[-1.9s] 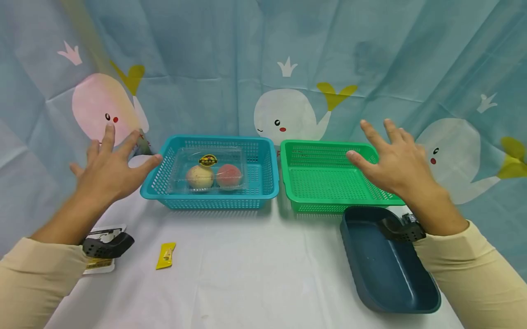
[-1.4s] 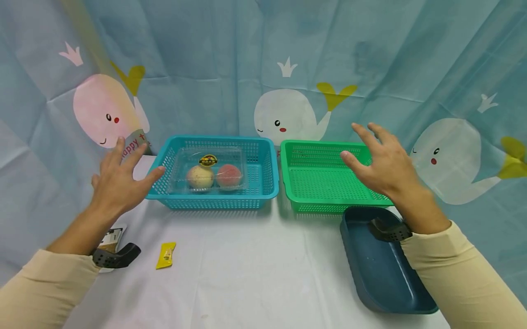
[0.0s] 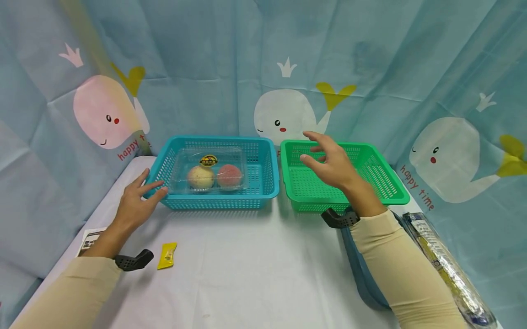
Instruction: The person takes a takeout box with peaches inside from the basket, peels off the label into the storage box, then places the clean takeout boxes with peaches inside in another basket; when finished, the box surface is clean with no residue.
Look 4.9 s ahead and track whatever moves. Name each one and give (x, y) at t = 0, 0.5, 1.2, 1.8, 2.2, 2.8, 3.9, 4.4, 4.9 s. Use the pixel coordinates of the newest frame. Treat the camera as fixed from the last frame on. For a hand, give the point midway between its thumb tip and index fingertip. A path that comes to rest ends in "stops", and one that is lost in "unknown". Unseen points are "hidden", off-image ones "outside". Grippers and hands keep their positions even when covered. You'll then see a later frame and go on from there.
clear plastic takeout box with two peaches: (210, 171) (210, 171) (210, 171) (210, 171) (210, 171) (206, 169) (235, 182) (261, 214) (271, 237)
black and yellow sticker label: (208, 161) (208, 161) (208, 161) (208, 161) (209, 160) (205, 158) (238, 169) (265, 201) (275, 225)
right hand: (298, 145) (270, 138) (241, 147) (233, 154) (228, 155) (225, 156) (273, 173) (303, 206) (310, 230)

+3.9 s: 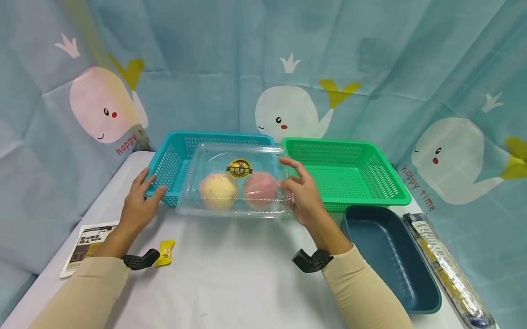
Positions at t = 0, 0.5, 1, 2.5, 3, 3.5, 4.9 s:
clear plastic takeout box with two peaches: (236, 181) (262, 214) (272, 238) (278, 243) stops
black and yellow sticker label: (239, 168) (266, 201) (275, 225) (279, 230) stops
left hand: (149, 180) (149, 180) (150, 180) (178, 195) (223, 216) (243, 231) (241, 231)
right hand: (274, 172) (305, 206) (311, 230) (315, 234) (315, 234) (315, 234) (282, 216)

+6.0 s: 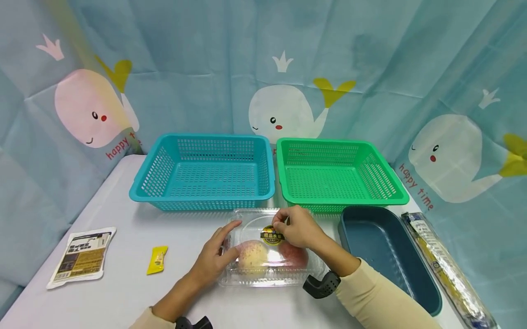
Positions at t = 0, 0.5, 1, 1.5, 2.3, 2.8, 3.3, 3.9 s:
black and yellow sticker label: (272, 235) (274, 233) (284, 229) (328, 230) (369, 249) (367, 255) stops
right hand: (270, 229) (272, 225) (283, 222) (328, 222) (368, 241) (364, 253) (364, 256) (362, 243)

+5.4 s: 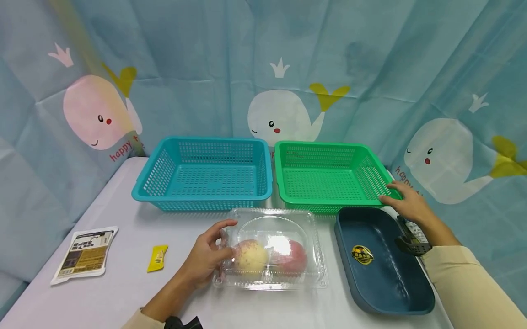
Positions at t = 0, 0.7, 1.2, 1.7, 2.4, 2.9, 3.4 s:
clear plastic takeout box with two peaches: (270, 249) (273, 236) (282, 205) (305, 179) (329, 172) (334, 176) (338, 176)
left hand: (229, 239) (224, 223) (233, 193) (265, 166) (301, 158) (309, 162) (313, 166)

